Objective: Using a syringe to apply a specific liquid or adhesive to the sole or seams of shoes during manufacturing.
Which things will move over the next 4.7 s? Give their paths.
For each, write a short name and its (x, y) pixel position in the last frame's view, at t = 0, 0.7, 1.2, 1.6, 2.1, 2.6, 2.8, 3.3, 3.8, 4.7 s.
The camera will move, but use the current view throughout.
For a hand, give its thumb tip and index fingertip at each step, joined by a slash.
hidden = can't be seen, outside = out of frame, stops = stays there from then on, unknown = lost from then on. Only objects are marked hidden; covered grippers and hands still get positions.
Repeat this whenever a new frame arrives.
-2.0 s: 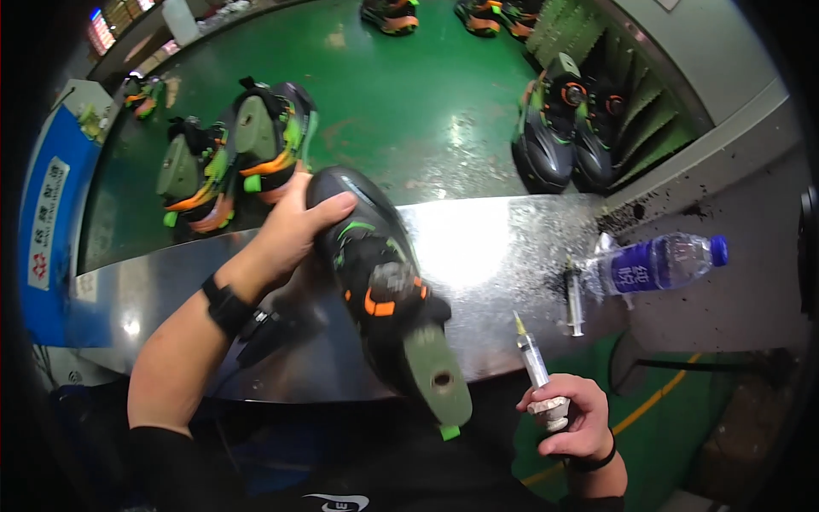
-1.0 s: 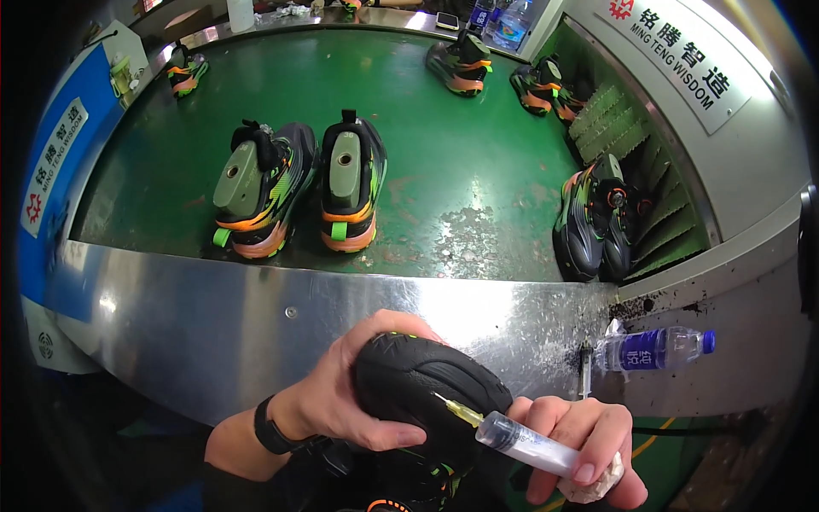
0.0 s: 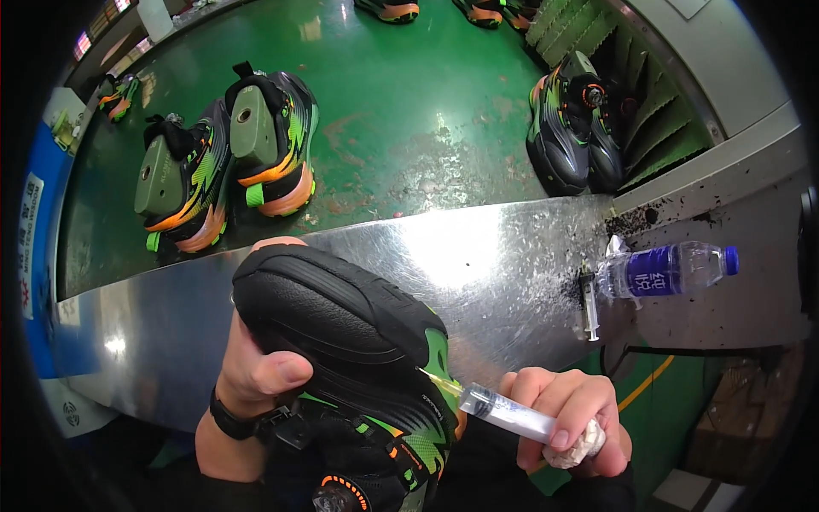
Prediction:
black, green and orange sneaker: (358, 371) (359, 371) (349, 387) (354, 426) (354, 445) (399, 449) (383, 428) (321, 408) (291, 414) (259, 407)
syringe with cloth-wrapped plunger: (512, 415) (508, 425) (524, 449) (524, 462) (524, 472) (518, 481) (520, 481) (510, 453) (498, 439) (467, 429)
left hand: (305, 366)/(305, 249) (296, 346)/(312, 239) (242, 410)/(240, 238) (257, 508)/(229, 272) outside/(229, 287) outside/(330, 370) (258, 488)/(284, 336) (250, 509)/(252, 436) (236, 505)/(235, 447) (232, 492)/(234, 455)
right hand: (632, 463)/(557, 454) (597, 488)/(542, 464) outside/(541, 485) outside/(537, 501) outside/(535, 511) outside outside (574, 509)/(530, 484) (547, 506)/(510, 475) (493, 503)/(479, 468)

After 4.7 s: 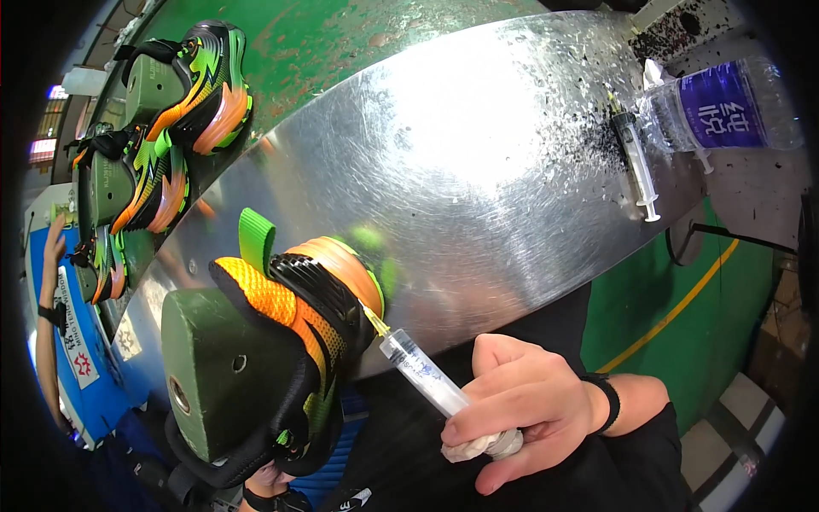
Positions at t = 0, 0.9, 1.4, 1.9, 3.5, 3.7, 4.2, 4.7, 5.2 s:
black, green and orange sneaker: (275, 352) (267, 332) (230, 330) (254, 233) (210, 247) (217, 240) (224, 231) (273, 260) (313, 250)
syringe with cloth-wrapped plunger: (429, 378) (534, 233) (539, 196) stops
syringe with black-stained tip: (635, 161) (635, 161) (637, 166) (673, 269) (197, 288) (209, 285) (263, 277) (526, 239) (631, 232)
left hand: (255, 447)/(262, 407) (108, 333)/(116, 263) (92, 350)/(112, 211) (189, 144)/(234, 94) (182, 265)/(213, 155) (186, 258)/(216, 151) (165, 223)/(218, 141) (177, 191)/(223, 147) (304, 395)/(329, 336)
right hand: (476, 485)/(448, 439) (553, 328)/(549, 278) (640, 252)/(639, 219) (710, 369)/(711, 314) outside/(302, 451) outside/(322, 434) (389, 485)/(373, 411) (571, 468)/(571, 389) (629, 298)/(630, 271)

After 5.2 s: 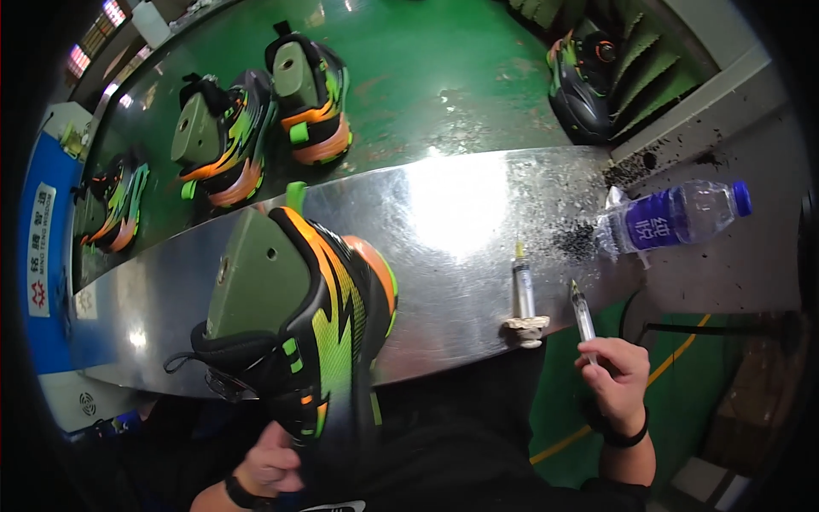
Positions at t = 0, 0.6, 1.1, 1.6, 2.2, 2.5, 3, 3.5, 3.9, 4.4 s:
black, green and orange sneaker: (307, 326) (329, 356) (332, 363) (323, 359) (320, 338) (315, 349) (317, 346) (354, 353) (388, 348) (383, 344)
syringe with black-stained tip: (584, 320) (417, 369) (392, 343) (410, 401) (467, 471) (471, 491) (478, 496) (534, 506) (523, 479) (515, 475)
left hand: (296, 462)/(317, 407) (367, 481)/(364, 493) (362, 460)/(360, 473) (364, 460)/(358, 479) (367, 473)/(379, 470) (366, 471)/(362, 479) (363, 475)/(387, 448) (415, 460)/(455, 431) (443, 405)/(510, 388) (439, 397)/(505, 374)
right hand: (583, 367)/(582, 348) (459, 487)/(445, 430) (422, 443)/(408, 401) (433, 508)/(423, 458) outside outside outside outside outside outside/(497, 511)

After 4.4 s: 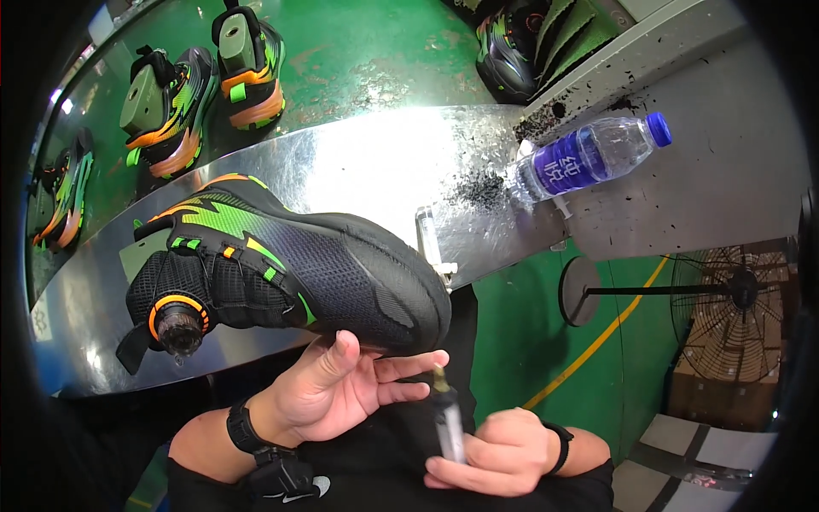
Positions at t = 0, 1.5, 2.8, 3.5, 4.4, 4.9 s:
black, green and orange sneaker: (282, 275) (378, 45) (370, 27) (447, 27) stops
black, green and orange sneaker: (250, 67) (250, 67) (250, 67) (260, 246) (234, 275) (233, 288)
syringe with black-stained tip: (448, 426) (496, 255) (457, 21) (461, 3) (466, 268) (217, 281)
left hand: (339, 328)/(418, 316) (242, 71)/(261, 92) (165, 251)/(194, 237) (205, 137)/(226, 139) (153, 211)/(185, 138) (176, 313)/(171, 177)
right hand: (433, 472)/(433, 466) (482, 310)/(485, 284) (390, 64)/(449, 16) (396, 84)/(439, 8) (594, 414)/(529, 334) outside/(221, 409)

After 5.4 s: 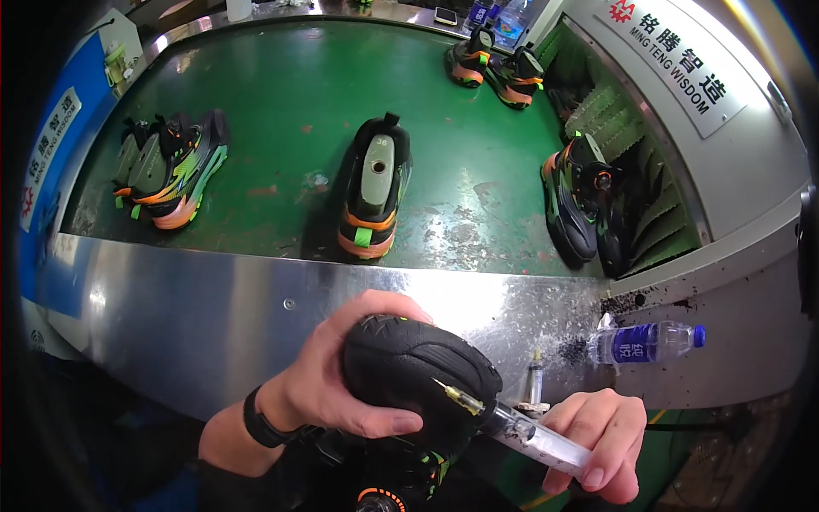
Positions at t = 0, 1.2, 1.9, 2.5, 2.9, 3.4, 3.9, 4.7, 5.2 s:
black, green and orange sneaker: (416, 403) (415, 381) (427, 366) (376, 413) (373, 391) (364, 400) (367, 400) (377, 400) (389, 407)
syringe with black-stained tip: (540, 442) (524, 423) (512, 426) (579, 401) (571, 400) (507, 436) (478, 401) (479, 455) (492, 505)
left hand: (411, 433)/(419, 318) (398, 396)/(393, 287) (389, 350)/(375, 265) (240, 390)/(245, 347) (321, 506)/(346, 466) (327, 488)/(352, 491) (333, 469)/(351, 474) (358, 488)/(364, 497) outside/(395, 501)
right hand: (618, 494)/(586, 485) (589, 491)/(559, 472) (570, 481)/(542, 465) (569, 443)/(571, 423) (573, 435)/(570, 416) (544, 506)/(526, 473) (516, 462)/(493, 439) outside/(499, 490) outside

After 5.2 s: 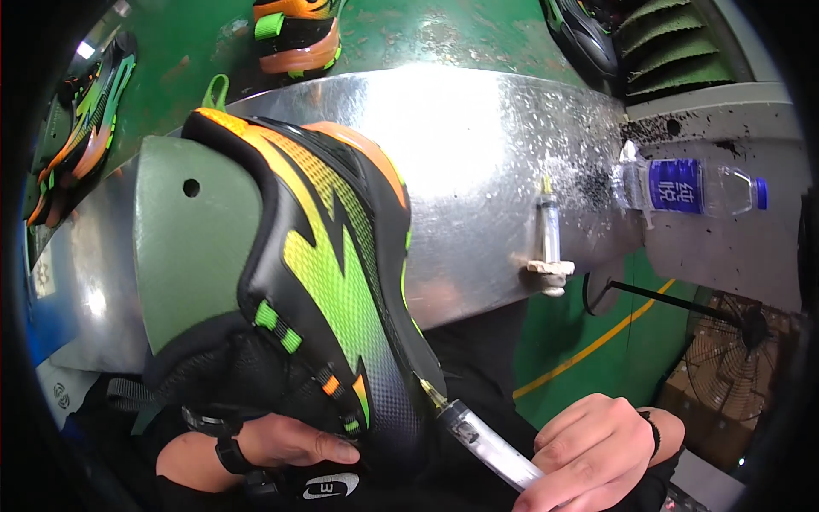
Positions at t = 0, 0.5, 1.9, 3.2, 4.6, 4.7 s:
black, green and orange sneaker: (301, 288) (314, 285) (370, 284) (288, 253) (265, 235) (266, 234)
syringe with cloth-wrapped plunger: (549, 232) (549, 232) (549, 232) (549, 232) (516, 326) (521, 324)
syringe with black-stained tip: (493, 448) (533, 474) (617, 432) (571, 218) (586, 168) (586, 168)
left hand: (353, 450)/(367, 427) (382, 437)/(414, 398) (455, 401)/(498, 342) (125, 115)/(189, 75) (200, 230)/(245, 106) (198, 228)/(246, 105)
right hand: outside/(524, 511) outside (549, 507)/(582, 490) (559, 317)/(574, 255) (685, 459)/(599, 404) (683, 456)/(599, 403)

